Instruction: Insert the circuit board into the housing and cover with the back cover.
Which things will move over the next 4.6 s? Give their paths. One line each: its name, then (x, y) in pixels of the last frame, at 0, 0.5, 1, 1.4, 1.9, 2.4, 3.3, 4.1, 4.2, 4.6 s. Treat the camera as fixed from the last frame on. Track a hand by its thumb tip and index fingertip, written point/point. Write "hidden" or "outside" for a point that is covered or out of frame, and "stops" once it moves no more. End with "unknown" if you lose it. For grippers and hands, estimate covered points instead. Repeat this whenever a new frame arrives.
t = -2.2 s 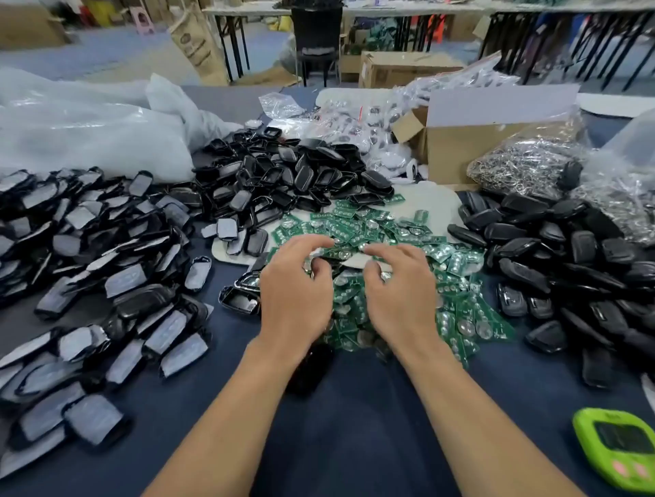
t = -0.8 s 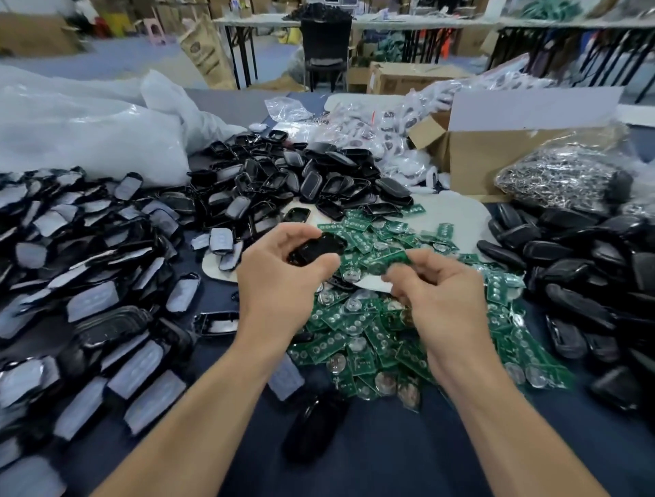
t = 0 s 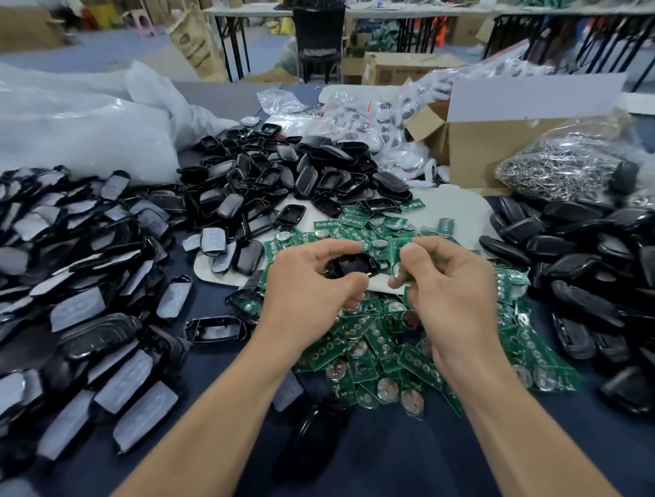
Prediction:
black key fob housing: (351, 266) (354, 253) (358, 262) (360, 269) (356, 273) (349, 265) (318, 241) (201, 218) (226, 224) (326, 257)
green circuit board: (397, 256) (372, 255) (379, 262) (370, 270) (366, 272) (357, 265) (331, 247) (238, 211) (260, 218) (341, 253)
black cover with gray pad: (287, 391) (287, 391) (287, 391) (287, 391) (287, 391) (287, 391) (287, 391) (259, 345) (288, 308) (368, 259)
left hand: (364, 278)/(364, 244) (358, 274)/(362, 254) (365, 279)/(367, 254) (364, 288)/(380, 263) (365, 289)/(378, 284) (360, 282)/(369, 293) (324, 262)/(337, 246) (243, 222)/(247, 216) (262, 231)/(267, 223) (346, 264)/(355, 260)
right hand: (404, 240)/(395, 242) (379, 249)/(378, 249) (384, 253)/(390, 244) (374, 259)/(382, 252) (372, 264)/(380, 261) (371, 261)/(372, 242) (353, 267)/(350, 253) (251, 364)/(272, 363) (289, 300)/(287, 312) (376, 254)/(361, 246)

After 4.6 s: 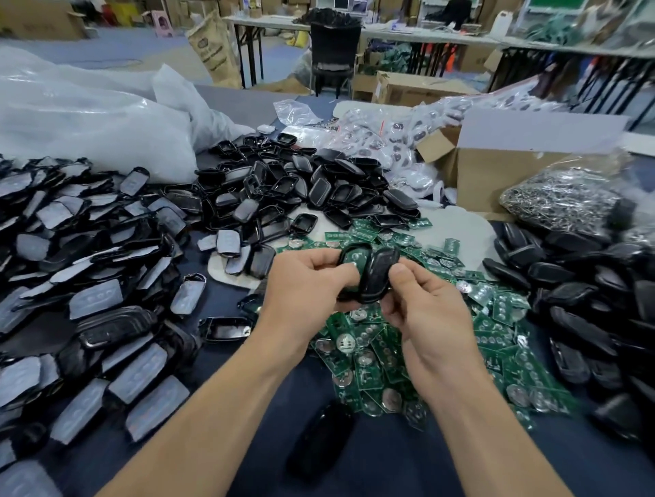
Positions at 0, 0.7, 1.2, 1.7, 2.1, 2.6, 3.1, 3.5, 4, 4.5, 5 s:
black key fob housing: (353, 268) (362, 260) (366, 273) (345, 264) (357, 280) (339, 299) (339, 299) (339, 299) (339, 299) (341, 276) (364, 271)
green circuit board: (354, 264) (347, 260) (349, 272) (320, 263) hidden hidden hidden hidden (381, 283) (389, 274) (417, 275)
black cover with gray pad: (380, 273) (371, 254) (376, 266) (385, 264) (379, 269) (386, 265) (378, 298) (376, 315) stops
left hand: (357, 275)/(368, 273) (366, 271)/(373, 247) (364, 300)/(376, 283) (315, 253)/(354, 256) (337, 267)/(361, 258) (334, 268)/(338, 258) (347, 392)/(348, 363) (323, 276)/(355, 273) (306, 264)/(322, 249) (321, 263)/(327, 251) (340, 282)/(336, 254)
right hand: (386, 268)/(375, 260) (363, 266)/(370, 267) (363, 284)/(367, 256) (389, 276)/(369, 261) (374, 279)/(366, 260) (388, 277)/(385, 259) (373, 311)/(370, 282) (386, 299)/(380, 253) (394, 280)/(376, 268) (392, 289)/(381, 250) (391, 283)/(405, 266)

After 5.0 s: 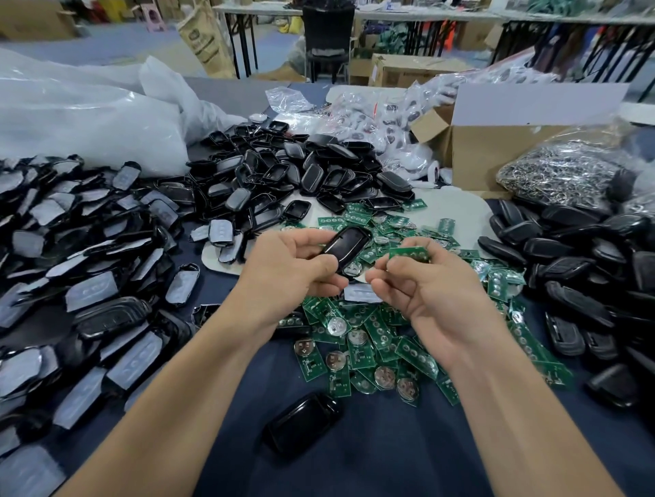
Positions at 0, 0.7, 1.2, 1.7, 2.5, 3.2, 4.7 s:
black key fob housing: (344, 247) (358, 250) (355, 256) (354, 260) (356, 263) (310, 244) (341, 247)
green circuit board: (407, 254) (368, 259) (361, 266) (360, 268) (359, 266) (317, 241) (345, 233)
black cover with gray pad: (361, 293) (361, 293) (361, 293) (361, 293) (361, 293) (362, 295) (372, 244)
left hand: (332, 265)/(328, 238) (342, 266)/(354, 257) (342, 271)/(355, 256) (351, 274)/(353, 262) (358, 284)/(362, 291) (316, 249)/(309, 234) (347, 239)/(350, 246)
right hand: (383, 264)/(395, 246) (371, 261)/(375, 253) (370, 255)/(373, 253) (366, 257)/(371, 250) (362, 261)/(371, 246) (367, 286)/(375, 282) (369, 265)/(359, 237)

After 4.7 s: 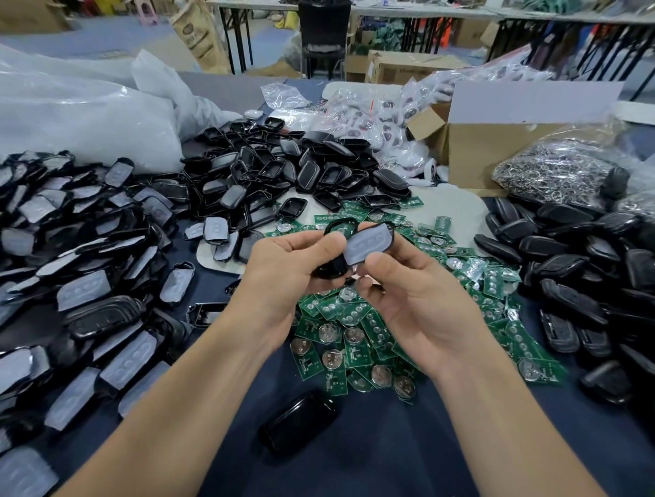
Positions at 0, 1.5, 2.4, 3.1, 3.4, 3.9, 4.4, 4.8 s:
black key fob housing: (336, 246) (369, 252) (367, 263) (358, 258) (354, 258) (348, 252) (344, 272) hidden
black cover with gray pad: (367, 243) (375, 251) (369, 262) (359, 256) (355, 257) (349, 251) (347, 272) hidden
left hand: (343, 237)/(346, 244) (347, 264)/(376, 238) (347, 262)/(355, 248) (347, 250)/(356, 239) (350, 261)/(357, 242) (354, 233)/(370, 241) (336, 222)/(356, 239) (315, 224)/(319, 245)
right hand: (365, 263)/(355, 235) (355, 265)/(365, 246) (354, 279)/(357, 232) (359, 261)/(358, 240) (354, 265)/(355, 242) (347, 262)/(345, 252) (351, 279)/(344, 274) (408, 240)/(398, 230)

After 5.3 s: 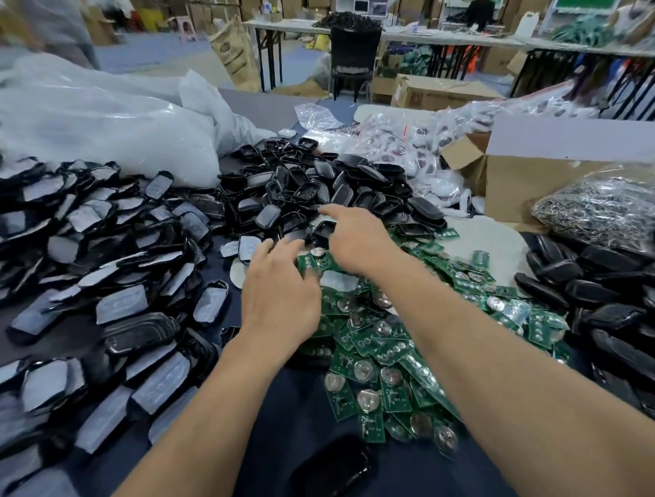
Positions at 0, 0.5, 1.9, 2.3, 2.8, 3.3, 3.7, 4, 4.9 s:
black key fob housing: (323, 230) (385, 277) (321, 250) (332, 250) (367, 281) (389, 289) (384, 294) (384, 297) (399, 292)
green circuit board: hidden hidden hidden (348, 326) (395, 294) (400, 291) (394, 295) (389, 302) (389, 290)
left hand: (310, 263)/(300, 237) (357, 246)/(374, 269) (321, 259)/(317, 235) (322, 261)/(327, 233) (353, 282)/(352, 245) (365, 299)/(368, 258) (359, 309)/(373, 269) (362, 318)/(382, 276) (381, 302)/(377, 267)
right hand: (339, 236)/(320, 214) (379, 282)/(385, 273) (350, 320)/(348, 323) (331, 330)/(329, 313) (404, 297)/(420, 298) (396, 289)/(409, 278) (395, 288)/(406, 282) (389, 289)/(399, 286) (393, 276)/(400, 271)

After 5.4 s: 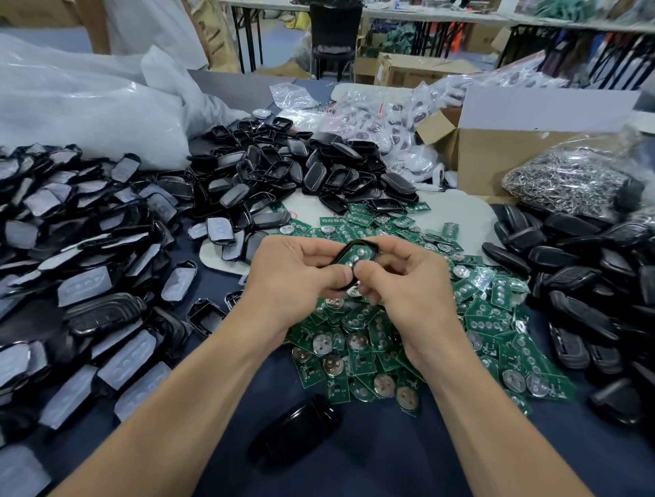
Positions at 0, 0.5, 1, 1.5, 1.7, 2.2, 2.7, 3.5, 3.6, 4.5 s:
black key fob housing: (354, 260) (355, 266) (360, 253) (359, 255) (364, 259) (363, 256) (359, 250) (364, 246) (361, 249) (353, 254)
green circuit board: (355, 258) (356, 263) (362, 252) (360, 252) (365, 254) (365, 250) (361, 245) (366, 245) (363, 247) (354, 252)
black cover with gray pad: (219, 230) (219, 230) (219, 230) (219, 230) (219, 230) (219, 230) (219, 230) hidden hidden (235, 196)
left hand: (354, 277)/(360, 257) (348, 287)/(357, 269) (351, 274)/(372, 258) (351, 280)/(364, 256) (352, 274)/(369, 266) (352, 271)/(367, 263) (359, 262)/(369, 248) (225, 248)/(256, 229) (223, 251)/(248, 222) (221, 197)/(248, 203)
right hand: (354, 265)/(357, 246) (359, 264)/(356, 250) (364, 257)/(376, 236) (355, 264)/(379, 233) (354, 266)/(367, 238) (355, 265)/(359, 253) (362, 256)/(341, 238) (371, 251)/(348, 234) (367, 254)/(346, 238) (360, 258)/(335, 240)

